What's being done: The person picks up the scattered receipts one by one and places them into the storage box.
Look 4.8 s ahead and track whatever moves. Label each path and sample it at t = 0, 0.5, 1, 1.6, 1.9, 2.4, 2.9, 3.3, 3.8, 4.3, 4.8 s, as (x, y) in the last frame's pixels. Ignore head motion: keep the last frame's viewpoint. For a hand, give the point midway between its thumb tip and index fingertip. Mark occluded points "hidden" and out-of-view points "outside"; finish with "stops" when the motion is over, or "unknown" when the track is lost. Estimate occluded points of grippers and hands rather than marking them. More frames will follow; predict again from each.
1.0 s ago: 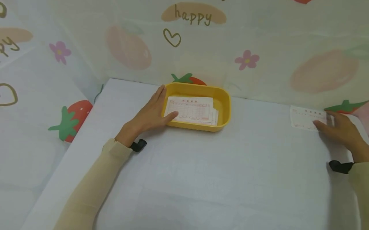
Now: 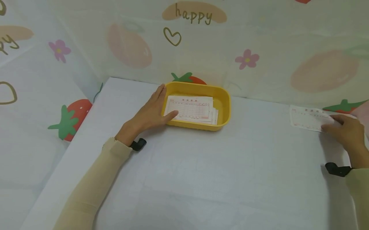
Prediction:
white receipt with red print: (318, 120) (314, 123) (313, 120) (295, 116) (281, 108) (246, 103) (218, 105) (209, 108) (199, 109) (193, 112) (192, 114)
right hand: (317, 121) (321, 124) (317, 120) (306, 115) (296, 113) (261, 106) (233, 104) (222, 104) (214, 102) (208, 104) (217, 107)

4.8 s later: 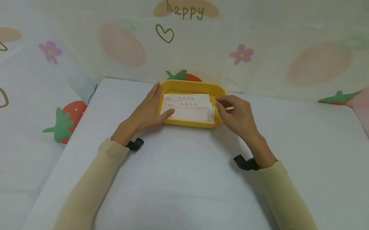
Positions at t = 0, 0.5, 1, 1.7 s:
right hand: (212, 104) (235, 99) (237, 101) (235, 103)

